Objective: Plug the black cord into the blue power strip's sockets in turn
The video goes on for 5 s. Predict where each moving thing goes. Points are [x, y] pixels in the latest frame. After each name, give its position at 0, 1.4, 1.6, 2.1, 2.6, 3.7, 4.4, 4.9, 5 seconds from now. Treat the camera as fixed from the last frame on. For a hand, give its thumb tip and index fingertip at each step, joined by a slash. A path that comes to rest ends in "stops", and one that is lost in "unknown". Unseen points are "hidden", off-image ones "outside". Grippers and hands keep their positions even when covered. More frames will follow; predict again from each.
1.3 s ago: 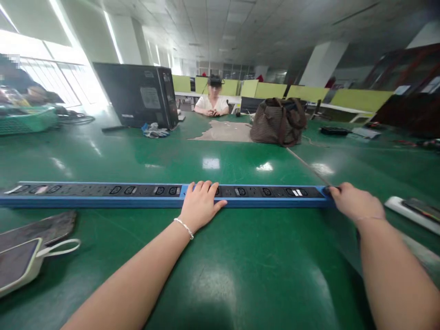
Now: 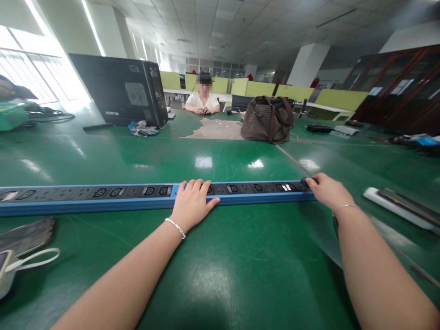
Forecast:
black power cord with plug: [305, 182] [308, 184] [309, 184] [311, 183] [317, 176] [273, 183] stops
left hand: [218, 198]/[211, 183] [218, 199]/[211, 183] [218, 199]/[211, 183] [218, 199]/[211, 184] [218, 198]/[211, 183] [218, 199]/[210, 183] [219, 199]/[211, 183] [212, 200]/[205, 180] [208, 201]/[199, 180]
right hand: [306, 180]/[310, 182] [303, 182]/[308, 183] [302, 183]/[306, 184] [304, 182]/[308, 184] [322, 173]/[321, 175] [275, 180]/[275, 182] [271, 183]/[274, 184] stops

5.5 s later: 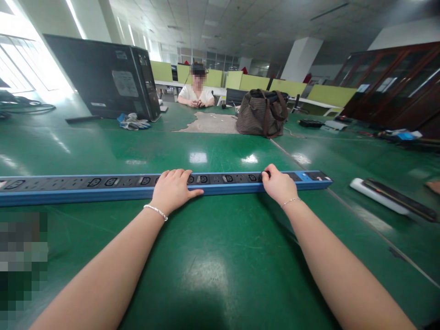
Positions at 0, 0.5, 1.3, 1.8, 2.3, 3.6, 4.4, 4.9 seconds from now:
black power cord with plug: [266, 174] [265, 172] [267, 172] [266, 172] [245, 168] [217, 172] stops
right hand: [264, 173]/[265, 174] [263, 171]/[264, 170] [263, 171]/[266, 171] [269, 168]/[271, 168] [246, 166]/[246, 167] [216, 172]/[219, 172] stops

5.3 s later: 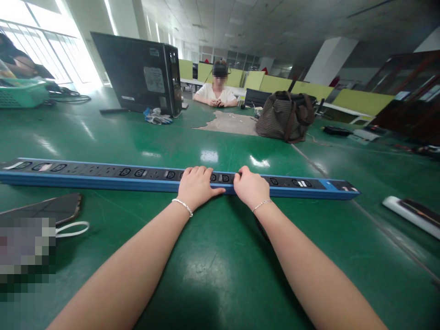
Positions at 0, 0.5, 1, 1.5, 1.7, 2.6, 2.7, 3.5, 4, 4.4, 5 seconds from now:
black power cord with plug: [238, 175] [243, 175] [242, 176] [275, 162] [287, 175] [292, 178] [292, 179] [291, 179] [292, 179] [325, 177] [322, 181]
right hand: [238, 175]/[240, 175] [239, 174]/[239, 172] [238, 175]/[239, 173] [276, 159]/[274, 158] [288, 173]/[287, 172] [287, 179]/[287, 179] [287, 178]/[288, 178] [287, 180]/[287, 179] [289, 177]/[290, 174] [325, 175]/[326, 174] [322, 180]/[322, 179]

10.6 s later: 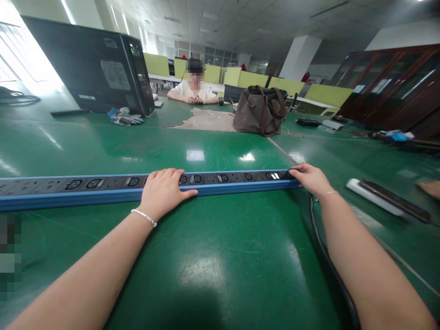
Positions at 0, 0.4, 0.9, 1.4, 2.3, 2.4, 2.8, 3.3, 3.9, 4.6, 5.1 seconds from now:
black power cord with plug: [291, 174] [291, 174] [293, 174] [283, 174] [264, 173] [264, 172] [264, 172] [265, 173] [256, 168] [216, 172] [212, 173]

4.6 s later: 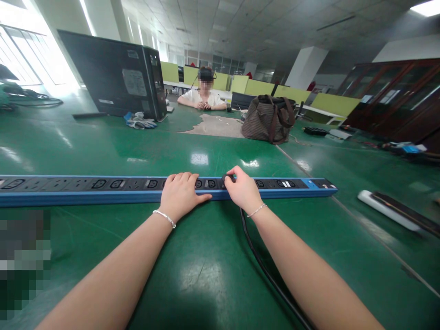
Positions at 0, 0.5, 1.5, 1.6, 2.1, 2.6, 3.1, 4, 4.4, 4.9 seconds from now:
black power cord with plug: [229, 178] [226, 178] [229, 180] [229, 180] [221, 177] [228, 179] [226, 179] [228, 180] [226, 171] [210, 181]
left hand: [210, 196]/[199, 177] [210, 196]/[199, 177] [210, 196]/[199, 177] [210, 196]/[199, 177] [212, 196]/[198, 178] [213, 197]/[198, 178] [213, 197]/[198, 178] [211, 197]/[199, 178] [211, 192]/[199, 175] [208, 177]/[211, 176]
right hand: [227, 177]/[226, 176] [225, 178]/[226, 175] [232, 175]/[230, 178] [233, 175]/[231, 178] [221, 179]/[224, 178] [225, 179]/[228, 179] [225, 179]/[228, 180] [224, 179]/[225, 177] [226, 169]/[227, 166] [215, 184]/[209, 174]

